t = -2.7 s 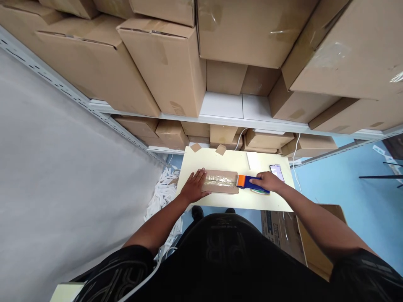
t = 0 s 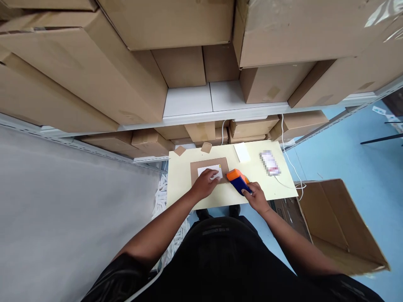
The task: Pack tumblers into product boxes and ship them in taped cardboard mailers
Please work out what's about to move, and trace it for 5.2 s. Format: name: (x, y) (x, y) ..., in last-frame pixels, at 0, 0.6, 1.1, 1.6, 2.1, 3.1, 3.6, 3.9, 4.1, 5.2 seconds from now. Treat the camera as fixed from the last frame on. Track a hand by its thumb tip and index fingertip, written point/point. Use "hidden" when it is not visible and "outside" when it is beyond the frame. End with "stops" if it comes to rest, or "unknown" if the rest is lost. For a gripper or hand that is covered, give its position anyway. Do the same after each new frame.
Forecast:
orange and blue tape dispenser: (239, 182) (251, 187) (249, 207) (254, 202) (258, 199) (256, 199) (237, 200) (234, 199) (234, 196) (230, 206)
left hand: (219, 179)/(220, 176) (241, 172)/(239, 176) (234, 164)/(233, 165) (252, 182)/(244, 184) (241, 179)/(242, 196) (242, 168)/(241, 165) (228, 173)/(231, 171) (228, 163)/(223, 157) (209, 179)/(208, 161) (217, 197)/(208, 175)
right hand: (243, 189)/(243, 190) (251, 187)/(254, 196) (248, 200)/(246, 211) (256, 203)/(254, 211) (264, 200)/(258, 207) (259, 197)/(256, 207) (240, 194)/(232, 201) (236, 193)/(230, 198) (236, 189)/(230, 194) (236, 198)/(229, 202)

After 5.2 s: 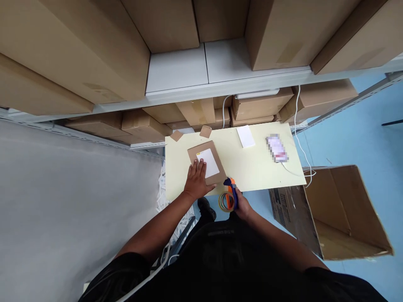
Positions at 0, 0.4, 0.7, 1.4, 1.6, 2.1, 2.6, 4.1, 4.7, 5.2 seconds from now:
small brown cardboard mailer box: (207, 164) (199, 165) (200, 163) (200, 164) (201, 164) (199, 164) stops
orange and blue tape dispenser: (230, 195) (229, 165) (236, 187) (222, 158) (233, 173) (230, 177) (235, 174) (242, 162) (194, 66) (195, 63)
left hand: (216, 186)/(207, 163) (206, 182)/(204, 163) (209, 177)/(203, 159) (210, 185)/(207, 165) (211, 183)/(207, 164) (211, 187)/(206, 164) (208, 179)/(205, 161) (207, 179)/(205, 162) (205, 180)/(203, 163) (179, 184)/(177, 174)
right hand: (237, 187)/(229, 190) (231, 156)/(229, 163) (240, 177)/(233, 181) (225, 148)/(222, 156) (234, 164)/(231, 170) (233, 168)/(227, 173) (235, 165)/(232, 170) (247, 158)/(254, 167) (188, 71)/(208, 69) (220, 158)/(222, 155)

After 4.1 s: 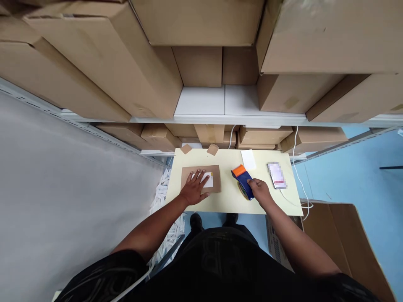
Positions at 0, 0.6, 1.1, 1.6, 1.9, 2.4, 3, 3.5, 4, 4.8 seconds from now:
orange and blue tape dispenser: (243, 182) (215, 100) stops
left hand: (209, 194)/(209, 177) (207, 194)/(207, 178) (181, 194)/(181, 185) (184, 192)/(185, 183) (188, 186)/(189, 176) (187, 191)/(188, 181) (210, 179)/(213, 177) (250, 169)/(248, 165) (246, 165)/(247, 166) (248, 156)/(244, 158)
right hand: (248, 179)/(254, 189) (211, 104)/(226, 104) (224, 175)/(226, 173) (222, 190)/(221, 191) (222, 183)/(224, 182) (223, 190)/(226, 187) (239, 195)/(237, 197) (255, 194)/(252, 195) (258, 192)/(254, 194) (254, 179)/(252, 181)

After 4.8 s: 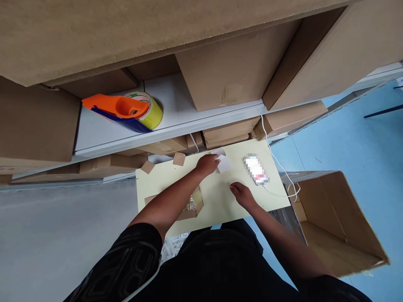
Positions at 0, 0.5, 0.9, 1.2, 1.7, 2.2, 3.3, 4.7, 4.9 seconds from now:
white shipping label: (222, 161) (223, 160) (223, 165) (223, 166) (225, 170) (235, 185) (176, 239) outside outside
left hand: (219, 160)/(217, 162) (219, 158)/(217, 152) (215, 161)/(213, 160) (215, 160)/(214, 162) (226, 184)/(225, 183) (224, 173)/(232, 170) (136, 234)/(162, 232) unknown
right hand: (231, 187)/(230, 188) (230, 177)/(230, 174) (232, 176)/(233, 171) (232, 180)/(232, 175) (232, 177)/(231, 185) (243, 192)/(244, 198) (206, 246)/(199, 247) outside outside

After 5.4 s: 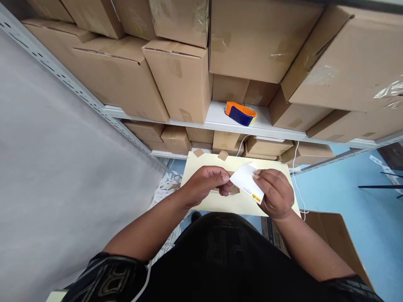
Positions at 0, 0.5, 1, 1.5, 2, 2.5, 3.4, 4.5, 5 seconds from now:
white shipping label: (247, 183) (247, 184) (240, 183) (218, 170) (214, 178) (222, 164) (223, 177) stops
label backing paper: hidden hidden hidden hidden (186, 185) (151, 189) hidden hidden hidden
left hand: (231, 176)/(229, 185) (233, 180)/(230, 184) (233, 172)/(231, 176) (228, 179)/(229, 183) (170, 191)/(170, 193) (150, 194)/(150, 198) (213, 175)/(211, 181) (211, 182)/(210, 183) (211, 181)/(216, 175)
right hand: (254, 185)/(251, 180) (255, 186)/(251, 181) (246, 190)/(239, 183) (231, 178)/(227, 180) (230, 169)/(228, 174) (229, 167)/(228, 171) (233, 185)/(233, 182) (229, 188)/(228, 184) (227, 186)/(226, 180)

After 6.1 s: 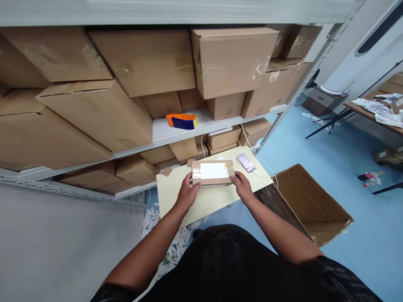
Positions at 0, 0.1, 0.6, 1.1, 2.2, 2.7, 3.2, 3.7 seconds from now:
small brown cardboard mailer box: (213, 172) (223, 170) (270, 170) (301, 174) (306, 191) (289, 190) (289, 190) hidden
white shipping label: (213, 170) (220, 168) (259, 169) (294, 177) (303, 192) (288, 190) (288, 190) hidden
left hand: (200, 182)/(194, 172) (211, 177)/(206, 168) (273, 169)/(267, 162) (303, 159)/(301, 155) (325, 166)/(319, 164) (282, 154)/(280, 158) (236, 161)/(235, 165) (230, 182)/(229, 187)
right hand: (233, 175)/(232, 174) (246, 174)/(243, 173) (311, 177)/(301, 176) (347, 182)/(334, 182) (362, 195)/(355, 197) (313, 176)/(307, 179) (264, 173)/(265, 168) (253, 170)/(254, 167)

